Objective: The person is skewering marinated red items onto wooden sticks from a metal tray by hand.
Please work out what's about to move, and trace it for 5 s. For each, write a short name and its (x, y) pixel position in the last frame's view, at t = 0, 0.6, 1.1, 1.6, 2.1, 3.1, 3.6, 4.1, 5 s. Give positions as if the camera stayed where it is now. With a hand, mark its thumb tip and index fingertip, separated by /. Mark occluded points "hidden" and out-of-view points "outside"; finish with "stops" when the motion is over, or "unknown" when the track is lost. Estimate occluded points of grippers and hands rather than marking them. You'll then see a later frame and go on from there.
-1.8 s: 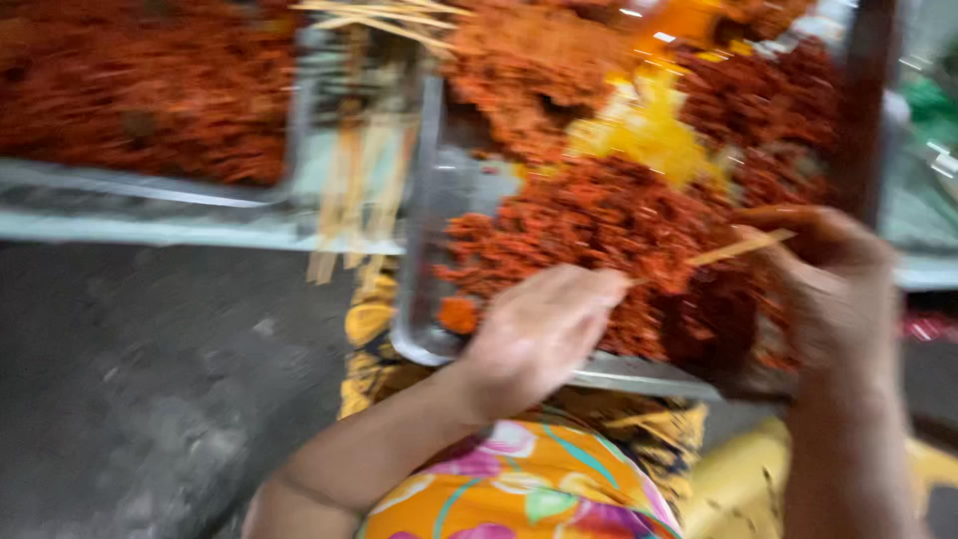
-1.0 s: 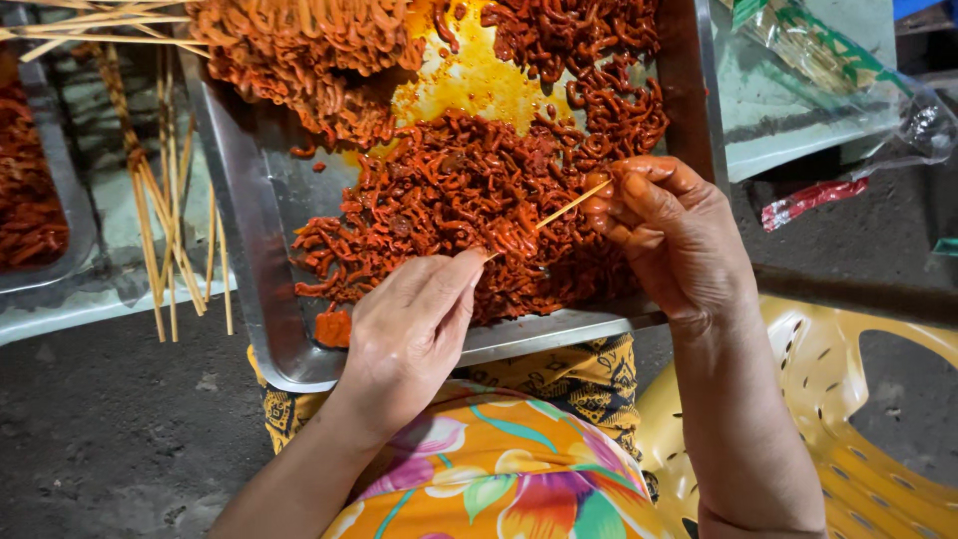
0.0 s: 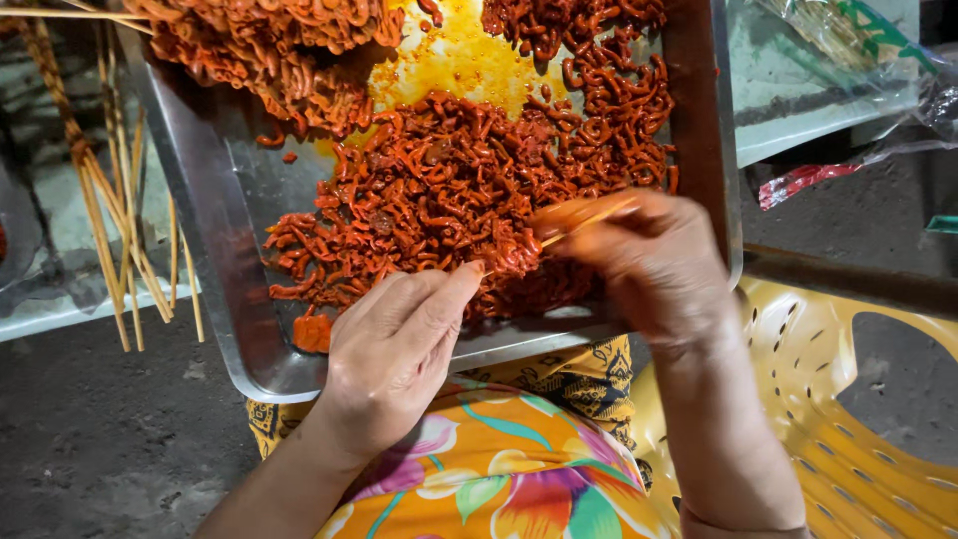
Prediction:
wooden skewer with red marinated pieces: (531, 249) (494, 207) (495, 213) (496, 209) (497, 207) (515, 204) (448, 134) (460, 139) (476, 145)
left hand: (460, 309)/(473, 270) (434, 259)/(426, 245) (437, 266)/(429, 252) (438, 258)/(430, 247) (439, 258)/(432, 246) (458, 255)/(455, 243) (383, 197)/(382, 180) outside (421, 197)/(416, 182)
right hand: (582, 242)/(575, 216) (715, 192)/(723, 156) (633, 207)/(622, 177) (656, 231)/(637, 197) (615, 198)/(616, 172) (623, 231)/(623, 182) (614, 220)/(617, 187) (609, 218)/(614, 195) (599, 192)/(610, 166)

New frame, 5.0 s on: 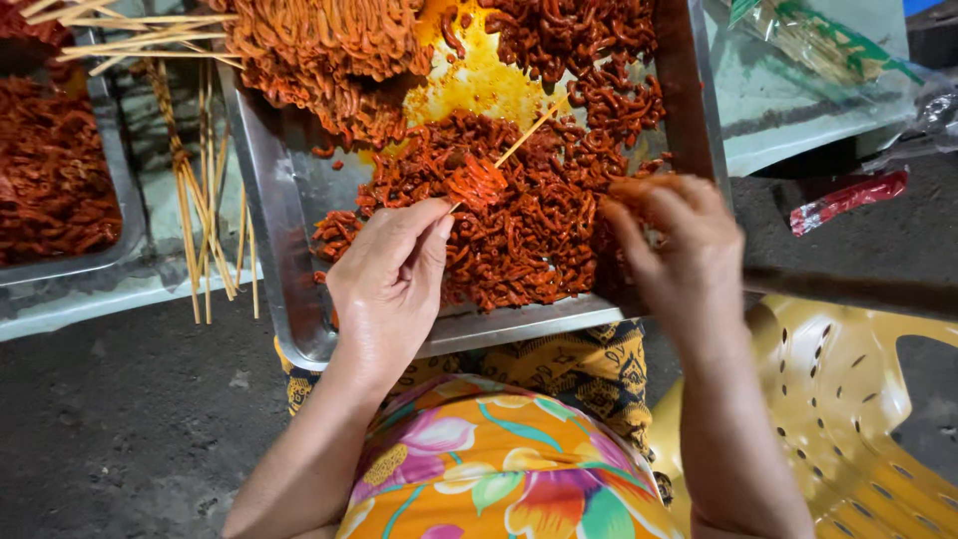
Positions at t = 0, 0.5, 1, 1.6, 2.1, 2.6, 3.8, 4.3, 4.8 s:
wooden skewer with red marinated pieces: (493, 168) hidden hidden (529, 167) (550, 196) (569, 224) (562, 225) stops
right hand: (609, 208)/(617, 184) (605, 238)/(624, 210) (633, 207)/(636, 194) (667, 224)/(661, 188) (702, 217)/(692, 181) (693, 190)/(700, 171) (663, 186)/(668, 170) (678, 179)/(669, 161) (666, 189)/(673, 174)

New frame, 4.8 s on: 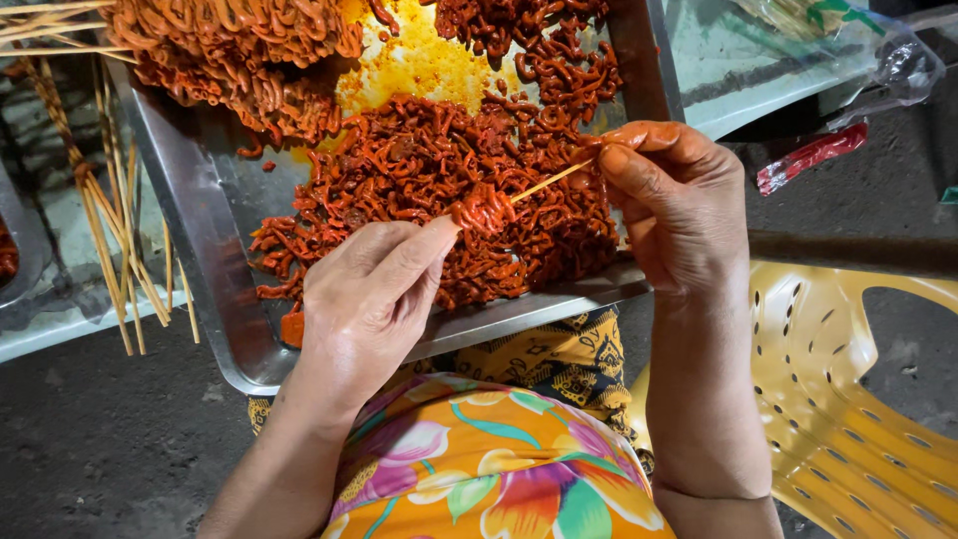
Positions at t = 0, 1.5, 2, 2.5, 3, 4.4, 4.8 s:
wooden skewer with red marinated pieces: (506, 204) (473, 165) (449, 159) (444, 158) (440, 160) (456, 158) (457, 168)
left hand: (441, 250)/(447, 223) (418, 220)/(410, 205) (394, 217)/(382, 204) (390, 215)/(374, 205) (388, 218)/(375, 205) (410, 223)/(400, 210) (408, 229)/(401, 217)
right hand: (619, 157)/(624, 140) (729, 161)/(740, 138) (613, 190)/(611, 176) (624, 200)/(625, 181) (599, 191)/(588, 164) (600, 195)/(593, 160) (594, 192)/(597, 151)

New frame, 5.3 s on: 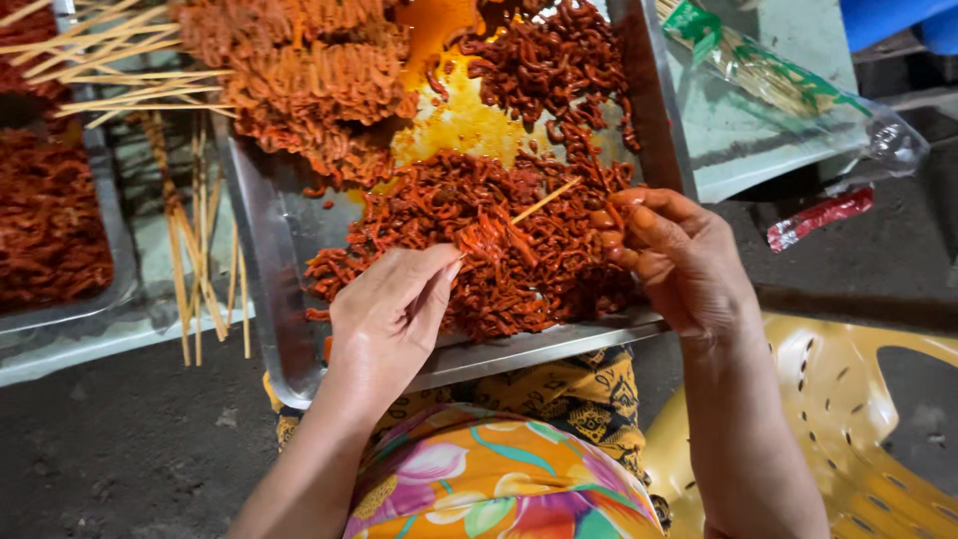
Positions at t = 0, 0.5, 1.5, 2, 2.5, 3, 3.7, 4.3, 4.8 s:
wooden skewer with red marinated pieces: (507, 226) (538, 251) (504, 221) (488, 215) (493, 212) (495, 213) (503, 226) (527, 246) (525, 246)
left hand: (455, 266)/(452, 254) (481, 292)/(483, 274) (448, 271)/(450, 254) (439, 258)/(433, 243) (443, 259)/(437, 244) (446, 257)/(441, 241) (454, 272)/(450, 251) (468, 294)/(475, 270) (466, 294)/(476, 267)
right hand: (636, 216)/(627, 203) (646, 214)/(630, 206) (615, 245)/(615, 229) (603, 173)/(603, 149) (624, 252)/(615, 229) (585, 227)/(597, 210) (629, 221)/(620, 205) (629, 210)/(611, 202) (626, 212)/(617, 205)

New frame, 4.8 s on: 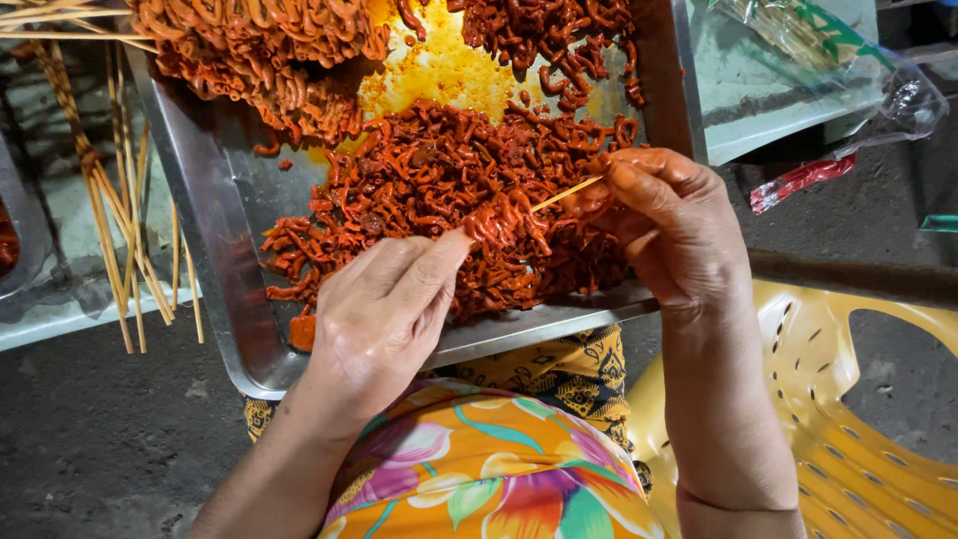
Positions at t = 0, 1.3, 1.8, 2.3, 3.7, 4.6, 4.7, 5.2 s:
red marinated intestine strand: hidden hidden hidden (606, 154) (604, 178) (602, 186) (604, 187) (602, 169)
right hand: (630, 175)/(620, 167) (621, 176)/(629, 159) (634, 160)/(627, 135) (629, 163)/(628, 144) (643, 177)/(632, 150) (630, 184)/(638, 167) stops

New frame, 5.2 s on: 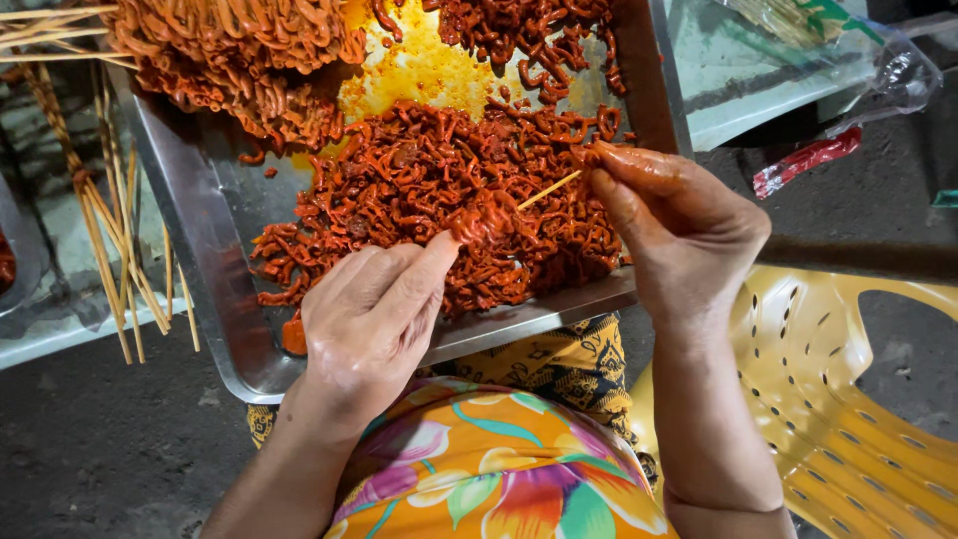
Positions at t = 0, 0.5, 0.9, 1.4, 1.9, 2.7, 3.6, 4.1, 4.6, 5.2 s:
wooden skewer with red marinated pieces: (507, 214) (512, 222) (528, 216) (455, 170) (424, 161) (443, 167) (488, 198) (479, 194) (487, 197) (434, 162)
red marinated intestine strand: (587, 162) (568, 180) (537, 220) hidden hidden hidden hidden hidden hidden hidden
red marinated intestine piece: hidden hidden hidden hidden hidden (586, 144) (572, 153) (559, 142) (529, 158) hidden
left hand: (437, 270)/(449, 239) (442, 274)/(456, 243) (460, 268)/(460, 243) (393, 232)/(386, 221) (368, 226)/(354, 216) (386, 230)/(369, 214) (431, 257)/(425, 233) (423, 249)/(415, 227) (432, 266)/(434, 231) (380, 226)/(369, 213)
right hand: (610, 184)/(617, 161) (606, 189)/(607, 175) (573, 196)/(564, 176) (706, 156)/(715, 128) (607, 127)/(601, 106) (611, 142)/(608, 100) (598, 153)/(595, 128) (588, 161)/(588, 126) (554, 195)/(549, 153) (592, 116)/(587, 74)

